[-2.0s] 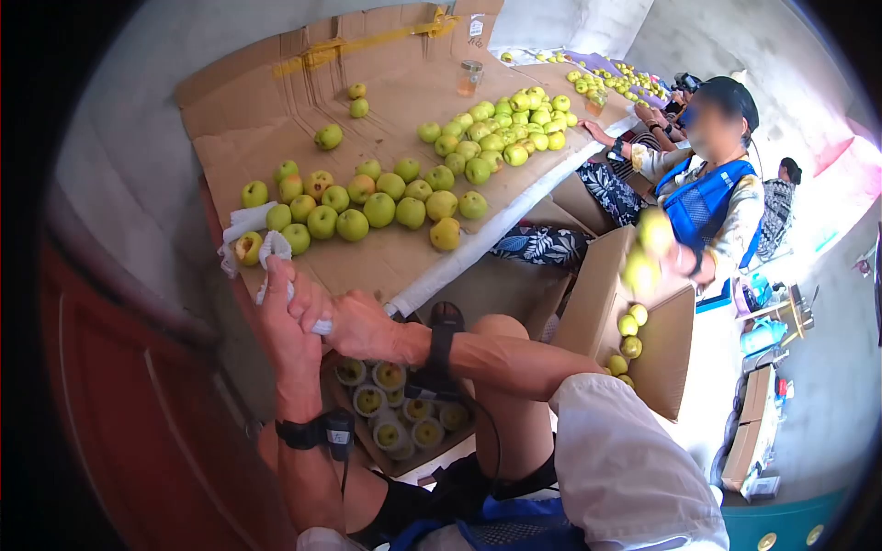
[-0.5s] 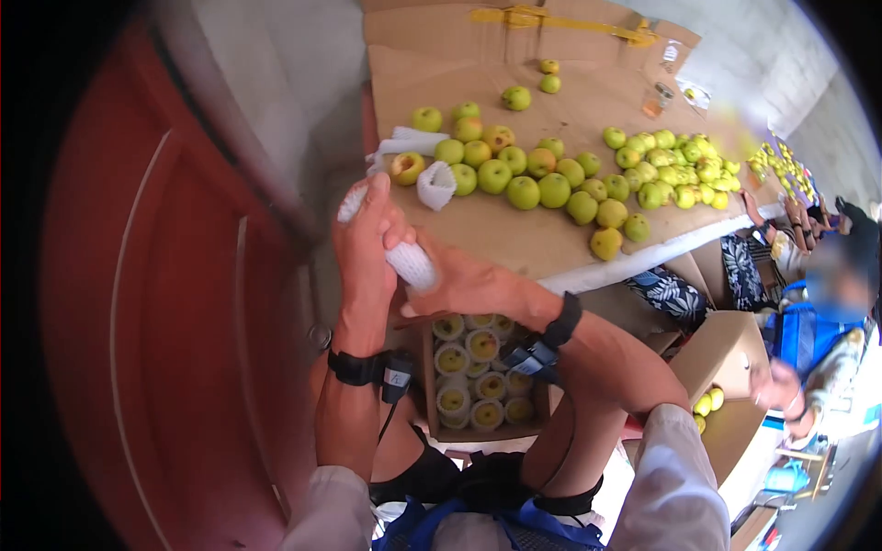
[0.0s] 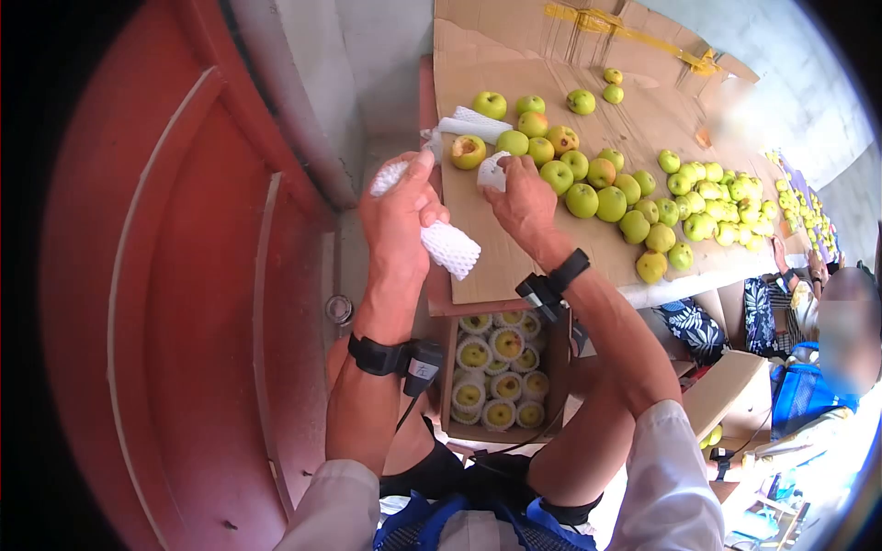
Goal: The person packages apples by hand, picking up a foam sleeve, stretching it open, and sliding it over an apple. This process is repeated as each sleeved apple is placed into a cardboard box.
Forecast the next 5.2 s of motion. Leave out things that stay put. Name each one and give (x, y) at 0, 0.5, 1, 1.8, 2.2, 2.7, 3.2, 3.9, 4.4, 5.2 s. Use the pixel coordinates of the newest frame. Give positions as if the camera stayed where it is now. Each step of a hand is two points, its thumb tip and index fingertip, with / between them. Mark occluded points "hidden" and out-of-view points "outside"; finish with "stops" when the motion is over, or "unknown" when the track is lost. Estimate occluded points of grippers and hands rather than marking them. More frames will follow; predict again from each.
bundle of white foam sleeves: (426, 223) (464, 231) (520, 242) (535, 253) (526, 257) (554, 262) (540, 266) (527, 264) (527, 264) (530, 271)
white foam net sleeve: (495, 172) (543, 159) (559, 184) (567, 204) (576, 208) (589, 205) (586, 215) (564, 206) (566, 205) (591, 221)
left hand: (424, 154)/(424, 158) (485, 173)/(476, 171) (554, 199)/(535, 181) (565, 211)/(552, 191) (555, 219)/(541, 201) (590, 238)/(574, 203) (573, 251)/(560, 231) (554, 213)/(546, 210) (547, 209)/(543, 206) (571, 225)/(558, 210)
right hand: (489, 188)/(501, 171) (561, 167)/(552, 171) (581, 201)/(575, 188) (591, 209)/(589, 198) (617, 205)/(607, 198) (614, 206)/(604, 200) (622, 209)/(612, 201) (624, 197)/(610, 188) (595, 220)/(588, 212) (627, 222)/(615, 214)

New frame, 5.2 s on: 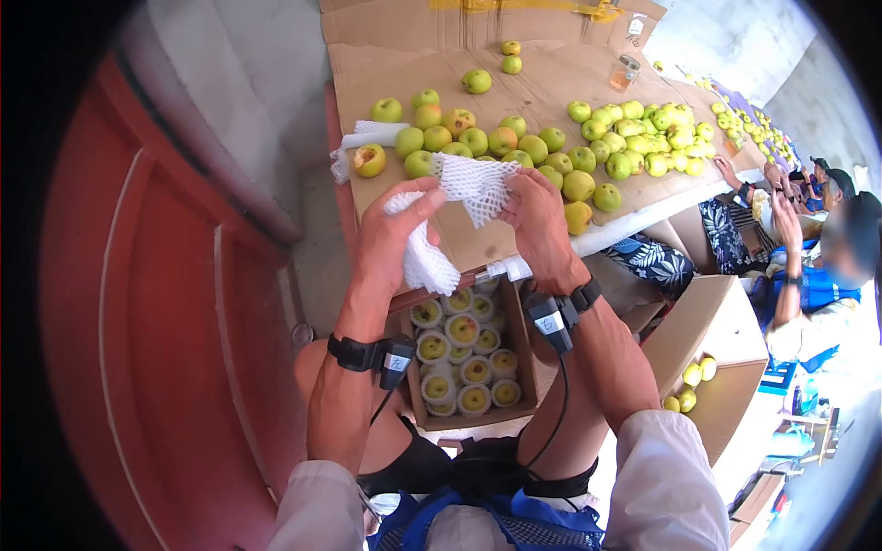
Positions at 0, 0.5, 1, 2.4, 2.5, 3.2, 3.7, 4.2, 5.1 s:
bundle of white foam sleeves: (420, 248) (415, 246) (407, 246) (438, 241) (436, 240) (429, 245) (425, 241) (424, 238) (443, 361)
white foam net sleeve: (475, 186) (464, 202) (449, 209) (459, 195) (458, 198) (451, 203) (459, 192) (449, 213) hidden
left hand: (441, 194)/(437, 186) (431, 195)/(422, 189) (419, 196)/(414, 195) (452, 206)/(437, 200) (450, 203)/(434, 198) (434, 198)/(420, 196) (426, 194)/(417, 188) (425, 197)/(412, 182) (444, 334)/(405, 287)
right hand: (512, 176)/(502, 172) (497, 185)/(498, 172) (469, 214)/(480, 169) (463, 198)/(456, 191) (462, 198)/(452, 193) (451, 199)/(465, 179) (462, 200)/(471, 183) (451, 225)/(444, 200) (452, 402)/(453, 394)

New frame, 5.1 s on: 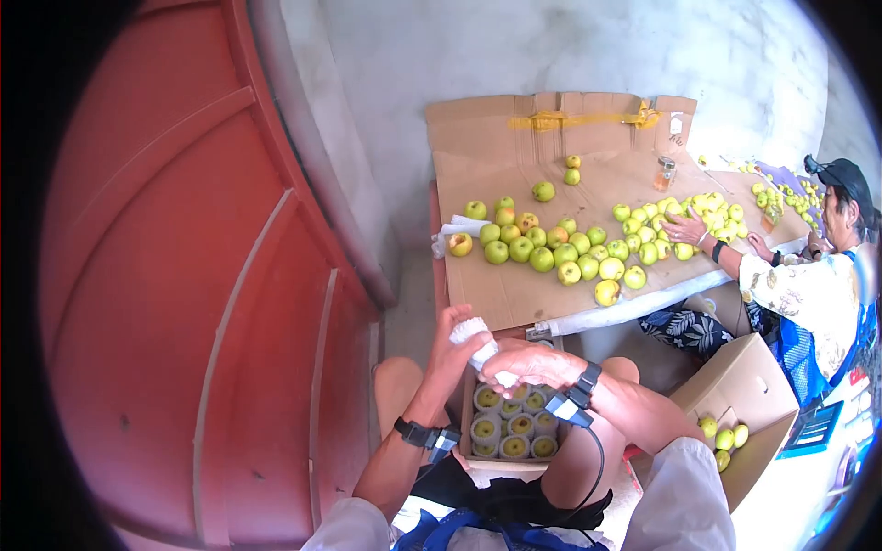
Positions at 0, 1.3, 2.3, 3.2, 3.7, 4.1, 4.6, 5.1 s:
bundle of white foam sleeves: (485, 353) (545, 423) (546, 410) (551, 385) (534, 375) (543, 418) (532, 452) (528, 478)
left hand: (488, 335)/(470, 308) (538, 403)/(552, 396) (530, 408)/(545, 397) (552, 414)/(559, 385) (550, 402)/(541, 387) (554, 448)/(545, 435) (543, 482)/(535, 474) (532, 513)/(532, 507)
right hand: (485, 376)/(487, 376) (540, 443)/(539, 450) (551, 436)/(559, 427) (567, 384)/(570, 370) (550, 368)/(548, 359) (549, 404)/(547, 390) (534, 435)/(539, 424) (518, 454)/(509, 438)

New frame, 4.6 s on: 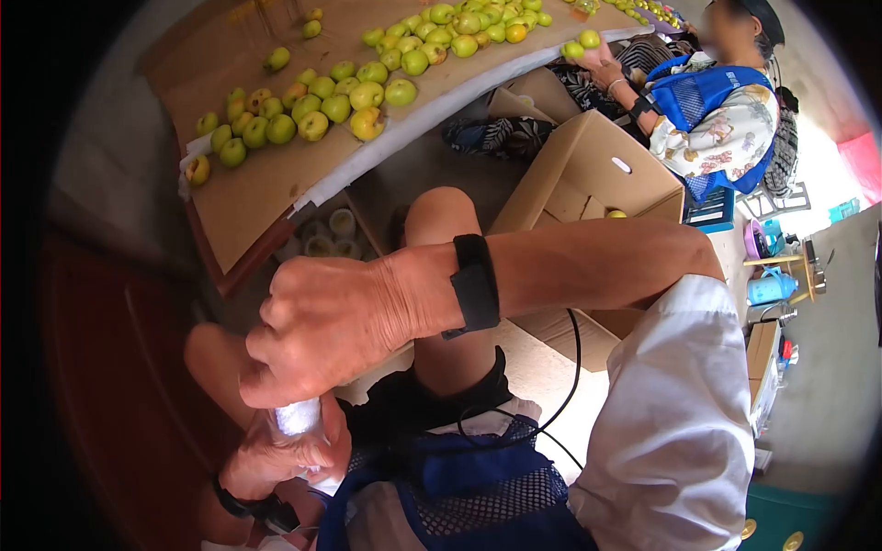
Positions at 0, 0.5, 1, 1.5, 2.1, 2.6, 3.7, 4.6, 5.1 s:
bundle of white foam sleeves: (296, 412) (312, 455) (320, 482) (285, 511) (274, 504) (333, 505) (208, 267) (219, 190) (213, 193)
left hand: (325, 458)/(329, 433) (336, 516)/(347, 489) (362, 535)/(373, 512) outside/(354, 539) outside/(352, 521) outside/(389, 539) (185, 287)/(181, 276) (210, 222)/(198, 218) (203, 215)/(192, 192)
right hand: (294, 379)/(283, 365) (287, 420)/(247, 416) (305, 442)/(270, 446) (298, 450)/(240, 461) (271, 458)/(230, 470) (299, 469)/(249, 478) (206, 291)/(200, 234) (223, 187)/(233, 162) (213, 184)/(220, 173)

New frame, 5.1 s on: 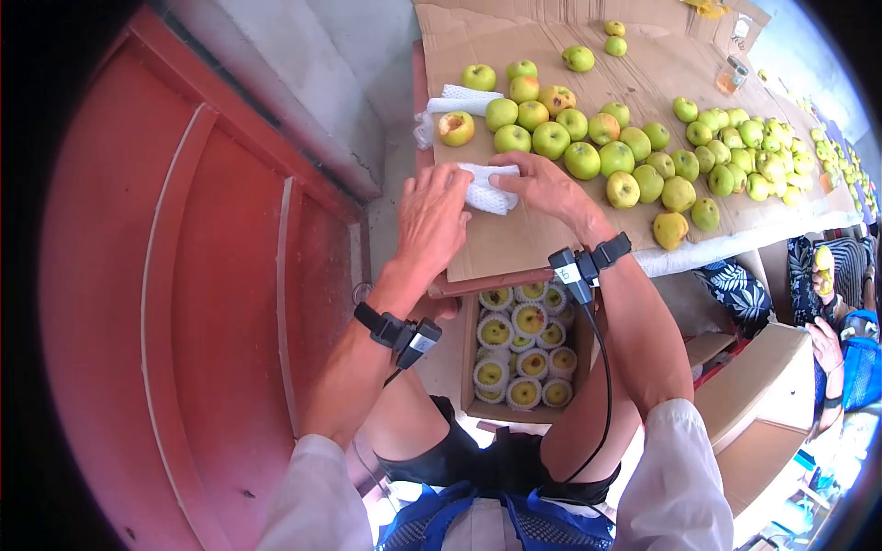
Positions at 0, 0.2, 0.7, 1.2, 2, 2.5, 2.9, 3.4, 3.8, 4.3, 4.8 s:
bundle of white foam sleeves: (484, 186) (483, 179) (484, 174) (478, 165) (466, 161) stops
white foam net sleeve: hidden hidden (493, 202) (493, 218) (467, 195) (499, 193) (527, 202) (545, 196) (543, 212) (544, 225) (525, 197)
left hand: (463, 209)/(468, 178) (464, 197)/(466, 179) (472, 208)/(476, 196) (475, 225)/(474, 210) (450, 204)/(449, 190) (486, 194)/(494, 187) (517, 205)/(527, 191) (527, 218)/(534, 185) (523, 237)/(544, 201) (533, 245)/(549, 223) (509, 181)/(521, 176)
right hand: (493, 180)/(497, 164) (516, 161)/(529, 155) (514, 191)/(513, 180) (507, 187)/(505, 164) (514, 164)/(516, 150) (504, 195)/(507, 188) (545, 197)/(542, 193) (577, 189)/(568, 182) (571, 196)/(557, 192) (572, 200)/(567, 195) (551, 220)/(553, 214)

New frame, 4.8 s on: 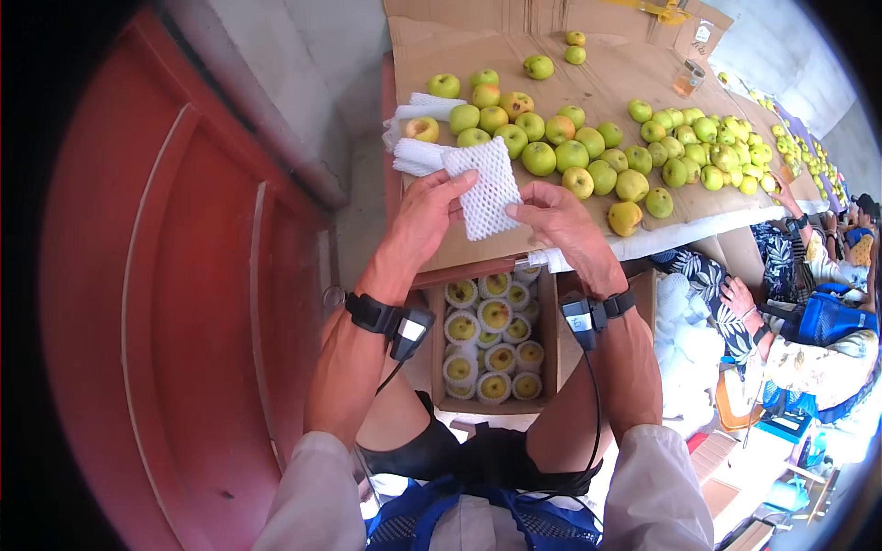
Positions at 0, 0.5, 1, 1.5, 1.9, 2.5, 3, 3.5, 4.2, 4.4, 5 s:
white foam net sleeve: (485, 187) (489, 181) (511, 181) (515, 177) (510, 174) (515, 175) (536, 168) (526, 178) (532, 184) (530, 182) (491, 169)
left hand: (471, 173)/(482, 169) (481, 180)/(486, 167) (493, 197)/(507, 164) (504, 191)/(505, 158) (499, 184)/(505, 157) (500, 160)/(511, 156) (508, 170)/(518, 162) (489, 161)/(505, 156) (504, 177)/(495, 165) (519, 190)/(513, 172) (481, 164)/(486, 137)
right hand: (510, 206)/(512, 203) (508, 189)/(515, 187) (532, 177)/(521, 186) (520, 197)/(526, 184) (512, 187)/(516, 164) (546, 170)/(532, 167) (574, 161)/(556, 156) (564, 169)/(539, 157) (559, 172)/(540, 160) (554, 175)/(541, 163) (548, 183)/(548, 162)

